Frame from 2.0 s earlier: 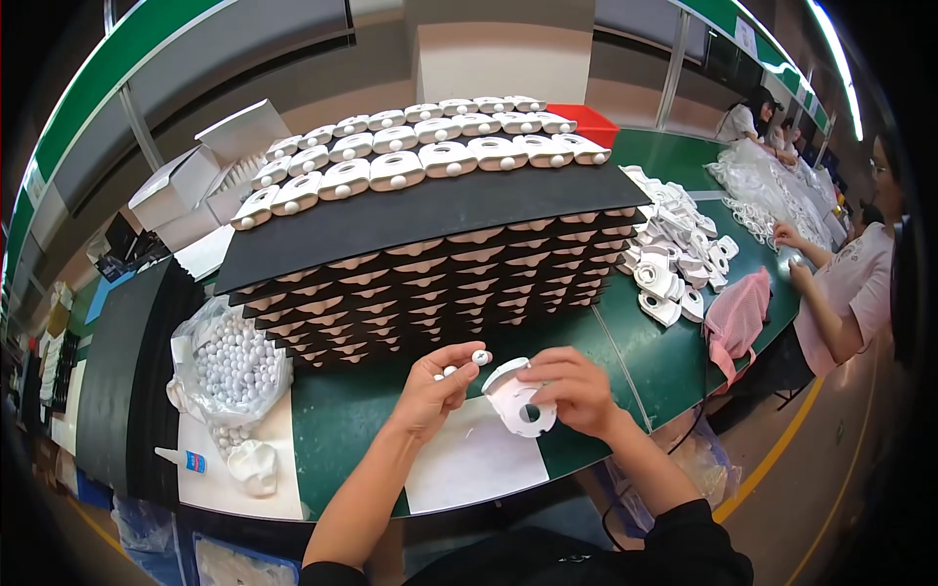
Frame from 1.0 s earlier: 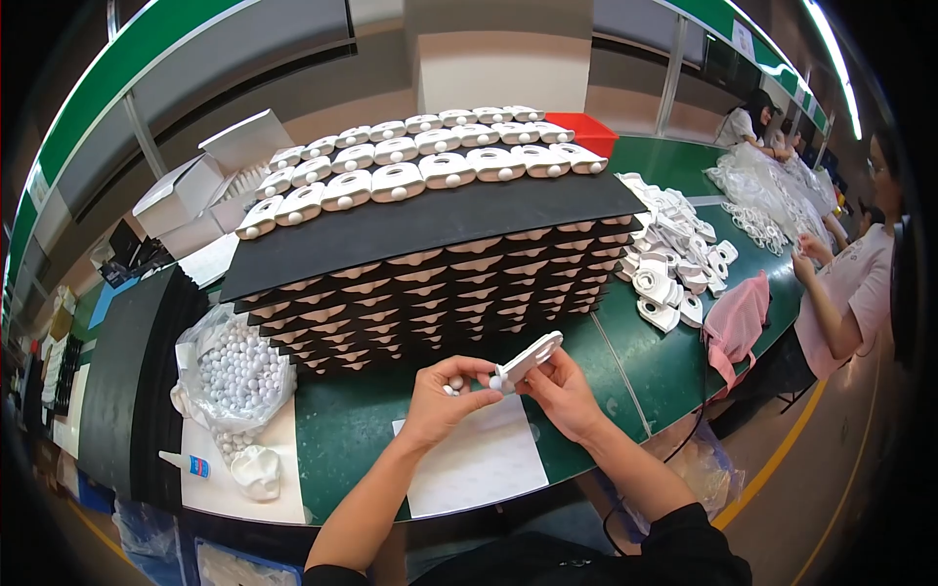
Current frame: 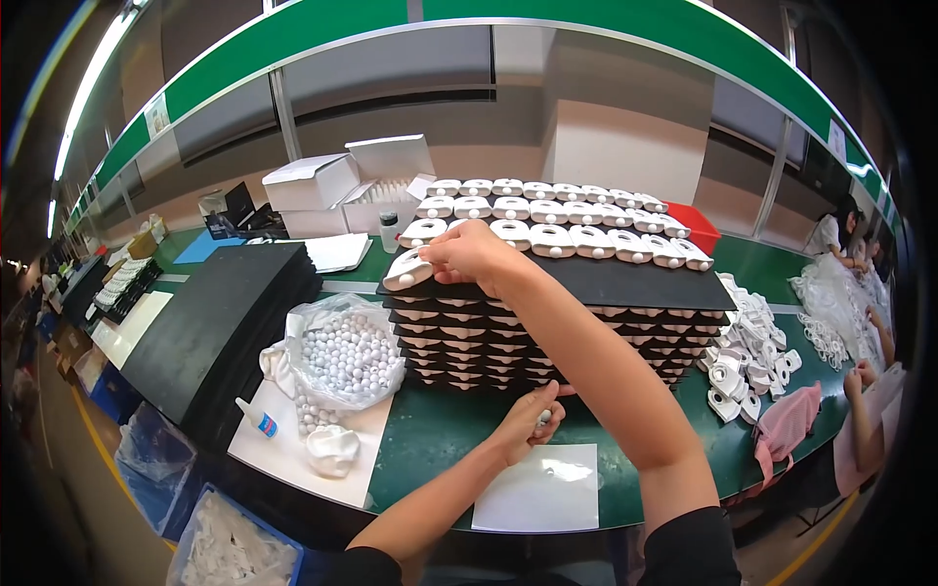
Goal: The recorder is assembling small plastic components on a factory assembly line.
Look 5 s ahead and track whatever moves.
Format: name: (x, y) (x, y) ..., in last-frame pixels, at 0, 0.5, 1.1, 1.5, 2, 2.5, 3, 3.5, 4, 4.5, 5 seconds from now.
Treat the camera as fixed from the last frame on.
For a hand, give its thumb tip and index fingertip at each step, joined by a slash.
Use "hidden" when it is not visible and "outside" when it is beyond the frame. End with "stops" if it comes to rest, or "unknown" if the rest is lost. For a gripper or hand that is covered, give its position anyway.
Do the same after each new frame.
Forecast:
white plastic housing with round hole: (724, 404) (724, 404) (724, 404) (724, 404) (724, 404) (702, 432) (661, 452) (556, 464) (552, 470) (605, 443) (595, 448)
small white plastic ball: (545, 416) (541, 417) (534, 416) (530, 412) (533, 410) (533, 421) (552, 394) (554, 389) (558, 392) (561, 401) (565, 408)
small white plastic ball: (539, 425) (534, 425) (528, 423) (527, 419) (521, 428) (526, 434) (523, 429) hidden hidden hidden (533, 416)
left hand: (552, 381)/(569, 399) (553, 386)/(565, 402) (548, 394)/(549, 405) (547, 396)/(540, 407) (538, 409)/(549, 393) (548, 388)/(559, 400) (551, 391)/(558, 384) (549, 389)/(557, 393) (556, 395)/(562, 386) (560, 402)/(567, 401) (565, 413)/(572, 399)
right hand: (419, 251)/(424, 256) (444, 267)/(455, 255) (488, 307)/(496, 280) (485, 304)/(494, 280) (626, 364)/(623, 351) (717, 443)/(723, 438) (675, 453)/(675, 443) (570, 468)/(568, 460) (572, 470)/(570, 463) (606, 450)/(604, 444) (615, 454)/(616, 455)

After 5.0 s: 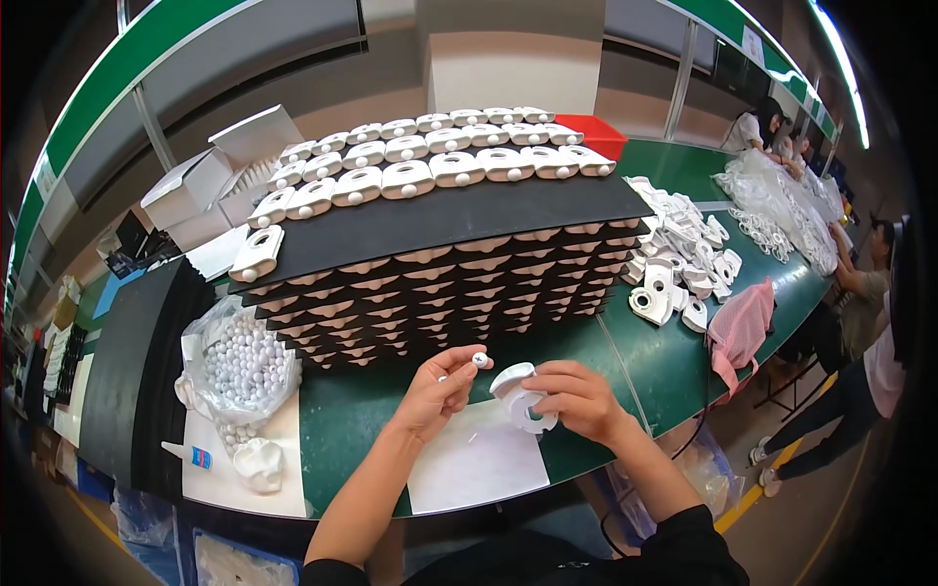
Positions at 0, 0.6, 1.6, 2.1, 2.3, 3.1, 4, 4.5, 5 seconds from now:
white plastic housing with round hole: (523, 398) (536, 353) (358, 254) (302, 242) stops
white plastic housing with round hole: (649, 303) (649, 303) (649, 303) (649, 303) (649, 303) (649, 303) (487, 418) (485, 425) (525, 395)
small white plastic ball: (479, 359) (491, 373) (370, 303) (304, 261) stops
small white plastic ball: (441, 379) (450, 384) (438, 376) (446, 395) (460, 362) (470, 354) stops
left hand: (476, 368)/(481, 350) (488, 376)/(490, 367) (423, 331)/(464, 343) (462, 359)/(465, 350) (456, 345)/(468, 352) (467, 362)/(468, 346) (463, 355)/(468, 346) (461, 354)/(467, 339) (462, 352)/(477, 346)
right hand: (547, 402)/(547, 404) (537, 360)/(531, 347) (400, 261)/(396, 218) (317, 226)/(335, 217) (326, 221)/(341, 204) (666, 319)/(670, 291) (505, 426)/(500, 415) (503, 428)/(500, 417) (522, 402)/(520, 395)

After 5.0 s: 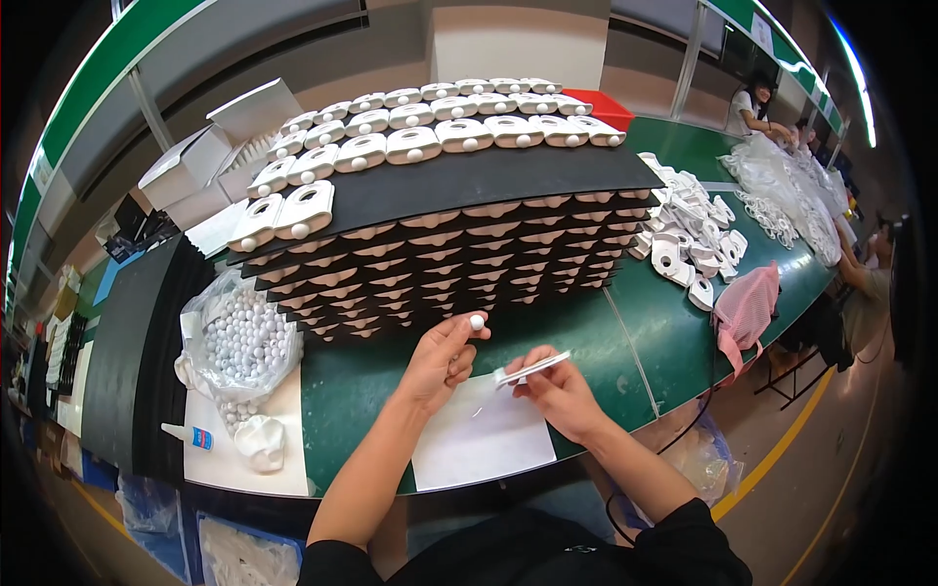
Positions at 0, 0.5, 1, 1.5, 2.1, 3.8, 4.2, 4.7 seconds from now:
white plastic housing with round hole: (532, 368) (536, 375) (554, 335) (549, 335) (554, 339) (419, 323) (378, 194) (360, 197)
crumpled white cloth: (259, 442) (259, 442) (259, 442) (259, 442) (259, 442) (289, 437) (278, 445) (278, 445)
small white plastic ball: (476, 322) (493, 339) (499, 340) (504, 352) (522, 368) hidden (384, 217) (361, 216)
left hand: (469, 323)/(483, 317) (491, 346)/(493, 331) (495, 347)/(500, 330) (501, 354)/(502, 350) (513, 384)/(504, 352) (297, 420)/(292, 416) (290, 417)/(267, 401) (271, 260)/(238, 233)
right hand: (529, 375)/(528, 368) (549, 378)/(558, 374) (551, 350)/(557, 335) (549, 340)/(550, 335) (551, 346)/(552, 330) (450, 334)/(434, 278) (393, 172)/(395, 166) (389, 174)/(399, 151)

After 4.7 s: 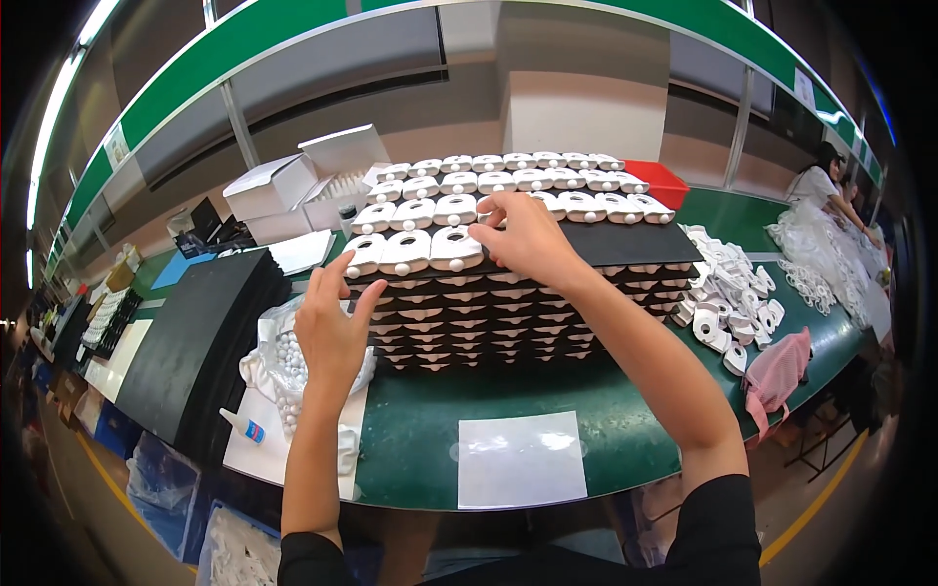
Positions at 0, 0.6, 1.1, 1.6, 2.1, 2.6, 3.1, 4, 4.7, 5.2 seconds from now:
white plastic housing with round hole: (711, 333) (711, 333) (685, 368) (676, 393) (569, 413) (534, 432) (527, 444) (572, 407) (582, 377) (577, 384)
small white plastic ball: hidden hidden (493, 385) (503, 375) (522, 368) (520, 362) (523, 368) (538, 380) (545, 387) (552, 408)
small white plastic ball: hidden hidden (468, 396) (473, 398) (480, 401) (487, 404) hidden hidden hidden hidden
left hand: (378, 286)/(352, 258) (488, 361)/(498, 366) (494, 382)/(500, 362) (491, 356)/(509, 373) (517, 373)/(519, 366) (513, 366)/(523, 362) (518, 377)/(524, 362) (534, 387)/(541, 375) (541, 395)/(546, 384) (551, 420)/(549, 404)
right hand: (482, 233)/(490, 214) (693, 348)/(700, 331) (684, 388)/(693, 370) (682, 403)/(689, 384) (582, 426)/(579, 418) (549, 440)/(549, 432) (546, 447)/(543, 438) (584, 419)/(587, 417) (581, 386)/(578, 376) (576, 399)/(571, 386)

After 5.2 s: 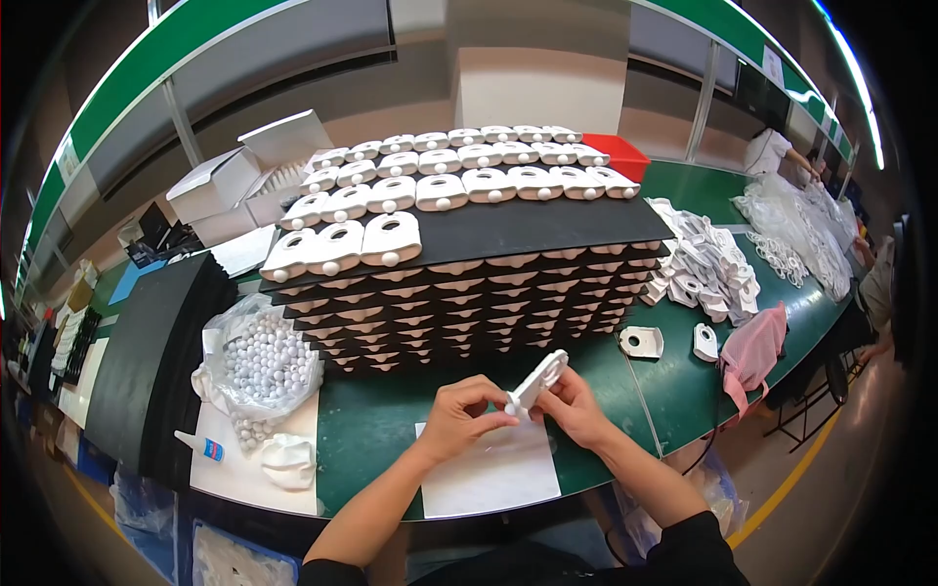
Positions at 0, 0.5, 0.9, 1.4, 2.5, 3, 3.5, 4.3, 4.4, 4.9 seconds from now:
white plastic housing with round hole: (538, 381) (474, 234) (452, 232) stops
white plastic housing with round hole: (640, 343) (640, 343) (640, 343) (640, 343) (504, 428) (503, 430) (504, 435) (528, 423) (530, 421) (546, 385)
small white plastic ball: (511, 409) (485, 279) (460, 251) stops
small white plastic ball: hidden (451, 404) (455, 386) (459, 364) (468, 358) (468, 358) (473, 359) (493, 382) (496, 384) (503, 390)
left hand: (513, 420)/(508, 404) (471, 367)/(482, 365) (461, 375)/(471, 360) (456, 360)/(467, 365) (462, 364)/(465, 358) (464, 365)/(468, 350) (467, 364)/(475, 355) (492, 391)/(500, 373) (494, 391)/(502, 375) (500, 395)/(507, 385)
right hand: (538, 395)/(532, 381) (499, 231)/(494, 214) (469, 218)/(476, 219) (668, 216)/(667, 201) (518, 436)/(513, 426) (517, 439)/(514, 428) (516, 442)/(513, 433) (548, 429)/(547, 429) (545, 426)/(548, 421) (545, 391)/(544, 382)

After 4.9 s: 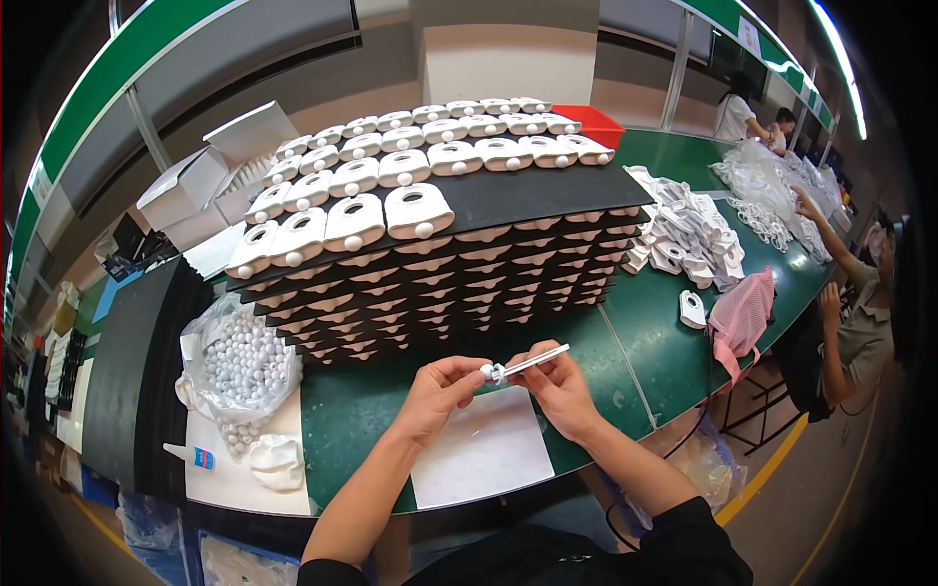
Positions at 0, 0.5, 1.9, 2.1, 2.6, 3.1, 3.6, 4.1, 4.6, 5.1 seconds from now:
white plastic housing with round hole: (531, 362) (532, 363) (479, 194) stops
white plastic housing with round hole: (692, 309) (692, 309) (692, 309) (692, 309) (692, 309) (640, 317) (635, 336) (536, 389) (481, 422) (480, 429)
small white plastic ball: (487, 371) (488, 376) (492, 211) stops
handful of small white balls: hidden hidden hidden hidden hidden hidden (218, 347) (236, 358) (442, 363) (441, 360)
left hand: (483, 376)/(490, 366) (486, 378)/(488, 377) (415, 366)/(437, 368) (333, 357)/(360, 352) (262, 335)/(238, 329) (265, 338)/(255, 339) (202, 332)/(212, 329) (228, 339)/(235, 331) (438, 333)/(463, 336) (442, 352)/(446, 342)
right hand: (530, 368)/(528, 359) (530, 369)/(529, 361) (492, 175)/(491, 182) (499, 175)/(501, 179) (690, 263)/(694, 245) (631, 346)/(638, 321) (643, 345)/(644, 317) (559, 393)/(554, 379) (502, 421)/(498, 412) (503, 425)/(499, 414)

